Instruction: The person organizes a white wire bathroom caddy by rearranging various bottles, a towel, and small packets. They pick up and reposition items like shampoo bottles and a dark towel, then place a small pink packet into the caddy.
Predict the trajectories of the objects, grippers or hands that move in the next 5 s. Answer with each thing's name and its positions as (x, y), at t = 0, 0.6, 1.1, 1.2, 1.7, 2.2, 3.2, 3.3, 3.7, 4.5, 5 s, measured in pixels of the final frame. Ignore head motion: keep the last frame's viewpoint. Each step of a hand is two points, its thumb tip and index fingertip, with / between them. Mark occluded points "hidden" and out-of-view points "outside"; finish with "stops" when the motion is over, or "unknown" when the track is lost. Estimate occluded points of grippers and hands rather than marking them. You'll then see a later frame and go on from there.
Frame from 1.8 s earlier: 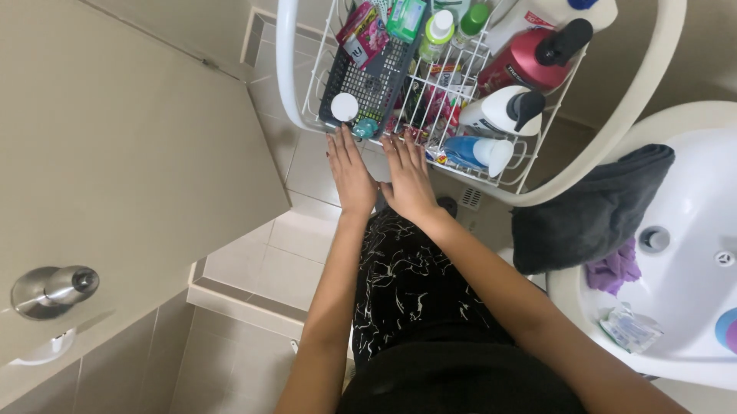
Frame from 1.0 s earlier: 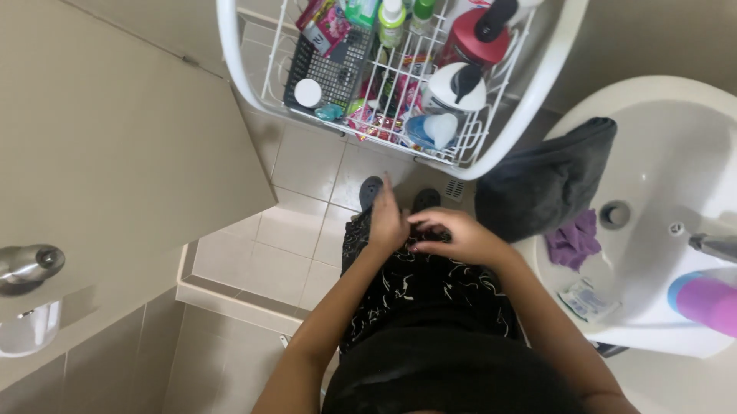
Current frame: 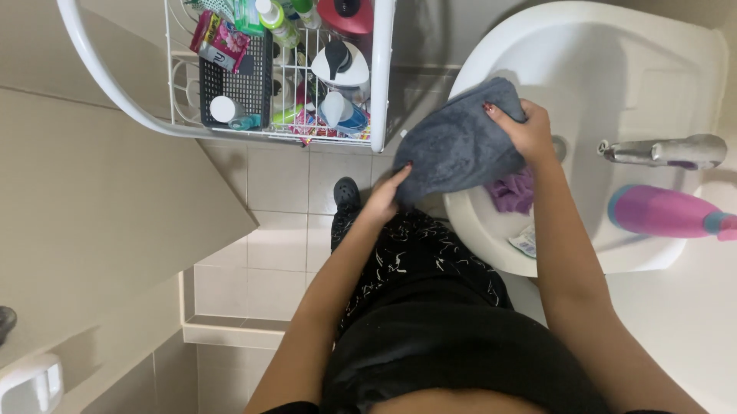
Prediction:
dark gray towel: (458, 145) (434, 192) (301, 202) (260, 204) (191, 263) (158, 211) (166, 245) (161, 250) (183, 237) (134, 197) (221, 143)
left hand: (408, 167)/(415, 167) (356, 233)/(359, 188) (233, 207)/(219, 189) (224, 206)/(223, 193) (183, 246)/(210, 220) (160, 225)/(182, 194) outside outside (67, 303)/(75, 255) (151, 267)/(149, 249) (81, 237)/(89, 192)
right hand: (493, 107)/(502, 105) (513, 168)/(495, 128) (322, 219)/(304, 188) (258, 239)/(223, 208) (200, 400)/(153, 389) (121, 298)/(86, 241) (242, 118)/(223, 87) (243, 103)/(225, 72) (120, 160)/(106, 126) (157, 282)/(119, 251) (338, 162)/(312, 150)

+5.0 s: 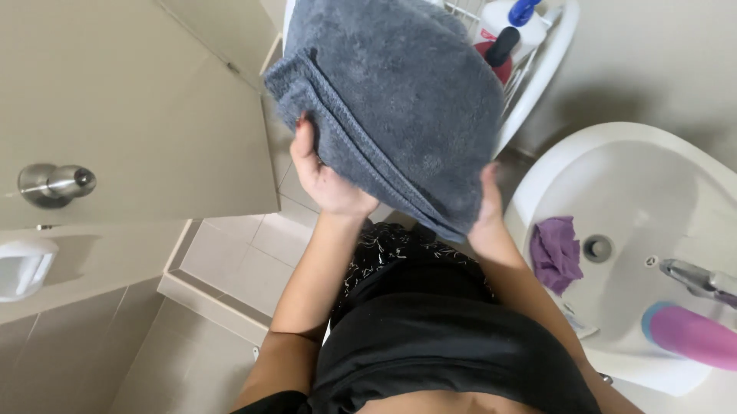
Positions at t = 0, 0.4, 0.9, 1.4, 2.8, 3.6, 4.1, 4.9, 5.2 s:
dark gray towel: (397, 109) (556, 108) (585, 89) (566, 91) (336, 2) (329, 5) outside outside outside
left hand: (305, 125)/(343, 92) (406, 59)/(434, 36) (453, 62)/outside (460, 46)/(477, 3) (239, 41)/(255, 39) (247, 28)/(271, 39) outside outside outside
right hand: (486, 164)/(454, 148) (659, 148)/(643, 109) (682, 108)/(717, 84) (661, 128)/(655, 105) (375, 8)/outside (372, 6)/outside outside outside outside

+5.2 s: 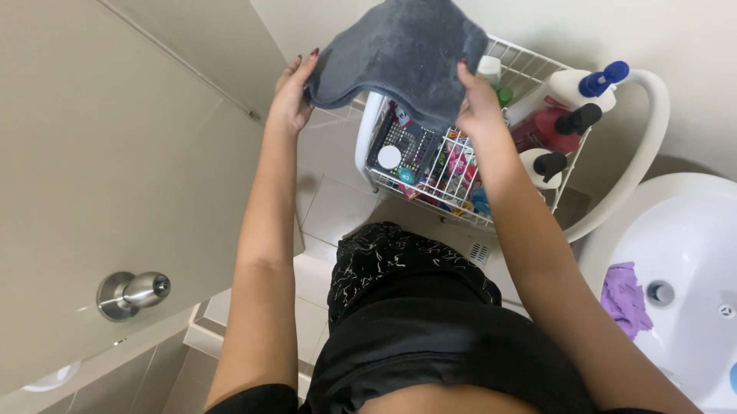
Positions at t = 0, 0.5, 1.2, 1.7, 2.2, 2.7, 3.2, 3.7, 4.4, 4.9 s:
dark gray towel: (403, 60) (410, 64) (450, 130) (614, 229) (641, 242) (573, 250) (569, 259) (584, 258) (576, 274) (576, 274)
left hand: (312, 56)/(313, 53) (377, 63)/(350, 29) (417, 121)/(375, 70) (609, 261)/(617, 246) (668, 285)/(665, 223) (588, 260)/(568, 217) (560, 262)/(554, 241) (504, 280)/(511, 252) (375, 259)/(380, 229) (392, 252)/(395, 228)
right hand: (461, 63)/(450, 62) (447, 74)/(435, 70) (623, 129)/(623, 96) outside outside (627, 248)/(660, 243) (633, 242)/(714, 255) (560, 257)/(621, 258) (413, 266)/(453, 277) (407, 260)/(433, 251)

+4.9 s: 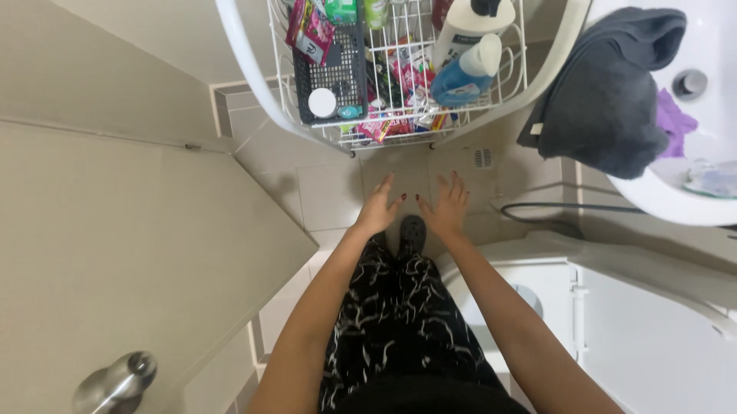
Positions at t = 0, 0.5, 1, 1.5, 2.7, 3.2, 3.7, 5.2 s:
pink Antibac sachet: (380, 127) (380, 127) (380, 130) (403, 164) (387, 104) (387, 91) (388, 86) (395, 79)
magenta floral sachet: (311, 31) (311, 31) (311, 31) (311, 31) (311, 31) (312, 22) (312, 11) outside
left hand: (400, 199)/(390, 172) (394, 180)/(389, 163) (380, 194)/(376, 180) (384, 181)/(382, 173) (343, 90)/(347, 77) (303, 4)/outside (296, 17)/outside outside
right hand: (420, 198)/(442, 174) (392, 168)/(393, 154) (385, 144)/(386, 136) (410, 176)/(403, 171) (400, 118)/(397, 102) (400, 102)/(398, 89) (399, 100)/(396, 92) (406, 88)/(403, 79)

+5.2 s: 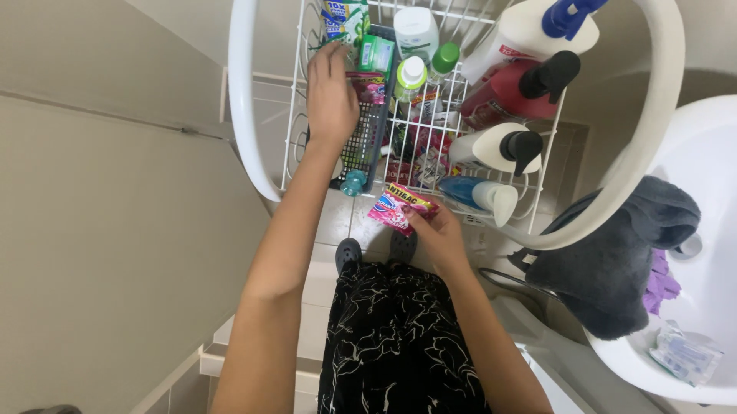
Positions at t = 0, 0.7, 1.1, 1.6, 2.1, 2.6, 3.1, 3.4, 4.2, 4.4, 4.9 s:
pink Antibac sachet: (401, 208) (397, 207) (398, 212) (397, 213) (397, 158) (386, 123) (368, 109) (369, 98) (374, 101) (375, 100) (376, 93)
left hand: (342, 86)/(344, 48) (322, 57)/(325, 44) (326, 52)/(331, 50) (340, 64)/(337, 37) (326, 90)/(320, 76) (358, 136)/(357, 127) (347, 116)/(336, 105) (359, 111)/(337, 91) (361, 120)/(341, 93) (362, 116)/(343, 94) (363, 110)/(343, 81)
right hand: (410, 213)/(410, 199) (407, 212)/(405, 200) (407, 216)/(405, 201) (405, 218)/(403, 205) (400, 168)/(401, 156) (387, 127)/(391, 116) (385, 114)/(385, 109) (385, 111)/(387, 101) (389, 145)/(384, 130) stops

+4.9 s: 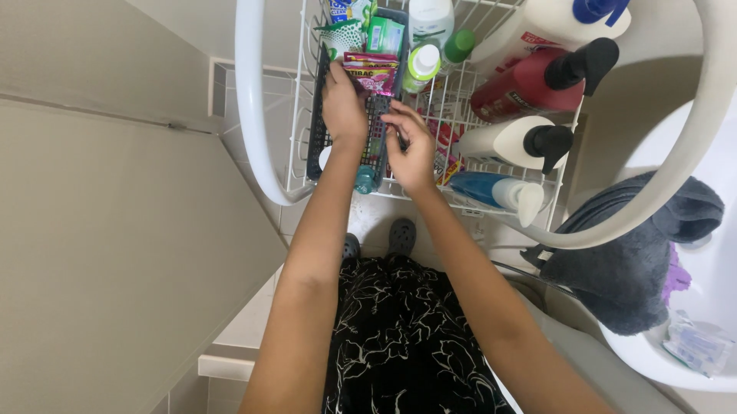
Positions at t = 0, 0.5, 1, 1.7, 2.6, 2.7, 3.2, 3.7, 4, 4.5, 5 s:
red Downy sachet: hidden hidden (416, 161) (416, 161) (420, 171) (419, 172) (412, 177) (414, 212) (427, 234) (460, 256) (437, 276)
left hand: (361, 94)/(340, 63) (368, 95)/(332, 55) (388, 167)/(389, 155) (403, 200)/(405, 195) (403, 175)/(403, 158) (405, 173)/(402, 157) (401, 177)/(391, 159) (405, 214)/(403, 194) (414, 235)/(417, 224) (449, 255)/(447, 249) (429, 281)/(423, 269)
right hand: (393, 130)/(385, 117) (409, 157)/(401, 146) (412, 217)/(413, 207) (427, 215)/(424, 208) (425, 183)/(438, 169) (422, 182)/(434, 168) (414, 189)/(418, 176) (426, 226)/(422, 215) (445, 239)/(437, 227) (482, 254)/(476, 238) (461, 263)/(452, 238)

